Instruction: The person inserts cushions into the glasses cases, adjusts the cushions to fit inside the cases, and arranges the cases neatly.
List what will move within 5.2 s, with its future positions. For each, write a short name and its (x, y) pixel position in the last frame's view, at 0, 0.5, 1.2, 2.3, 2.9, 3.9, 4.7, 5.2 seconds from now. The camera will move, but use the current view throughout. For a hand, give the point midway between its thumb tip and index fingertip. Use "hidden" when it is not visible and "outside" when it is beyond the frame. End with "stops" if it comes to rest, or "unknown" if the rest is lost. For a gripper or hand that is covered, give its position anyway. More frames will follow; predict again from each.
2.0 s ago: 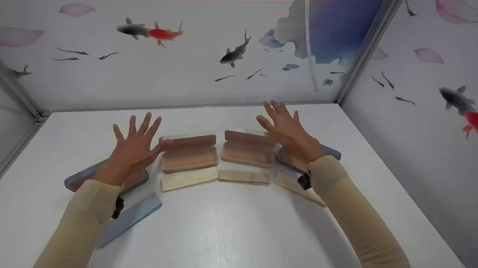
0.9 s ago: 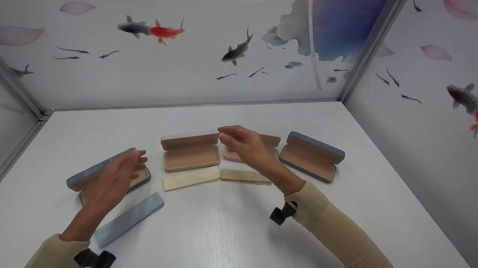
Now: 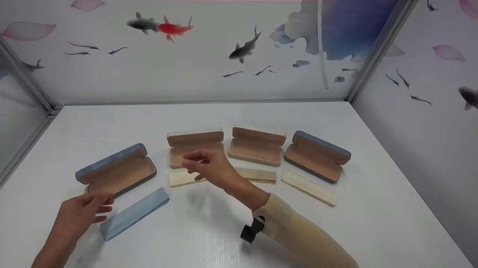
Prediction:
folded blue cloth cushion: (135, 214) (135, 214) (136, 213) (135, 215) (129, 212) (124, 184) stops
left hand: (114, 193) (108, 215) (114, 224) (113, 227) (110, 221) (101, 196) (99, 190) (97, 190)
right hand: (187, 163) (174, 176) (165, 189) (165, 196) (163, 192) (156, 167) (151, 163) (151, 163)

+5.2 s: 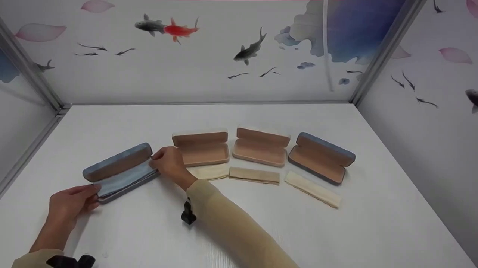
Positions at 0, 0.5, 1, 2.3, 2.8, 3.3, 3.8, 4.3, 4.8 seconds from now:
left hand: (104, 188) (103, 188) (101, 189) (87, 183) (87, 175) (92, 172) (95, 173) stops
right hand: (157, 162) (157, 163) (157, 164) (161, 150) (156, 143) (153, 145) (153, 146) (152, 148) (149, 151)

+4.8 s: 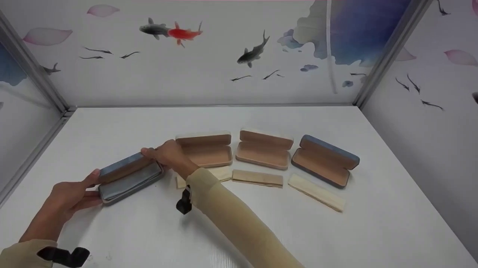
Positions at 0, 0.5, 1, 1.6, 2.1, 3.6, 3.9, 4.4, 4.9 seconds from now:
left hand: (100, 178) (99, 179) (103, 182) (104, 185) (106, 187) (108, 191) stops
right hand: (153, 153) (156, 158) (159, 160) (162, 164) stops

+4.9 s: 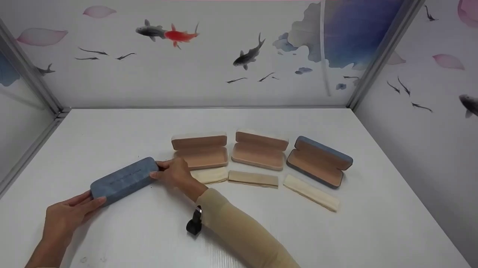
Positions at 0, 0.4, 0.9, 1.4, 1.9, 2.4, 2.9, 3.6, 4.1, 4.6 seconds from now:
left hand: (103, 195) (104, 196) (99, 191) (95, 184) (111, 178) (133, 170) (159, 171) (175, 173) (178, 179) (179, 180)
right hand: (159, 169) (158, 169) (156, 164) (156, 162) (166, 158) (188, 157) (210, 158) (229, 162) (229, 164) (228, 169)

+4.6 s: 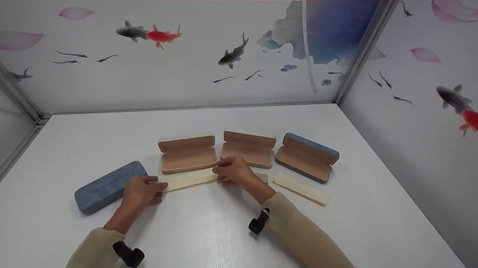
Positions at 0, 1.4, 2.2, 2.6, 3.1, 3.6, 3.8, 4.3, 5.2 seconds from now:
folded cream cloth cushion: (190, 179) (189, 179) (190, 172) (190, 167) (189, 160) stops
left hand: (167, 182) (169, 183) (171, 174) (172, 167) (170, 159) stops
right hand: (217, 169) (216, 172) (218, 162) (219, 158) (217, 155) (216, 151) stops

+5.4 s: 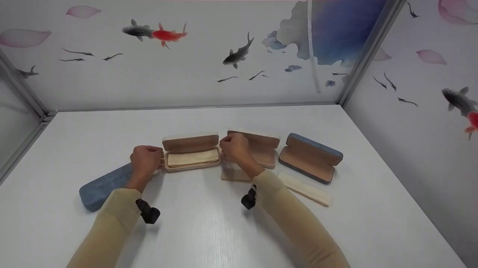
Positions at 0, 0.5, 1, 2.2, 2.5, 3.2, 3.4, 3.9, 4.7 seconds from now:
left hand: (166, 151) (165, 145) (167, 141) (164, 142) (164, 141) (167, 145) (170, 146) (172, 150) (171, 155)
right hand: (226, 147) (223, 137) (223, 131) (221, 133) (221, 132) (221, 135) (221, 135) (216, 140) (215, 148)

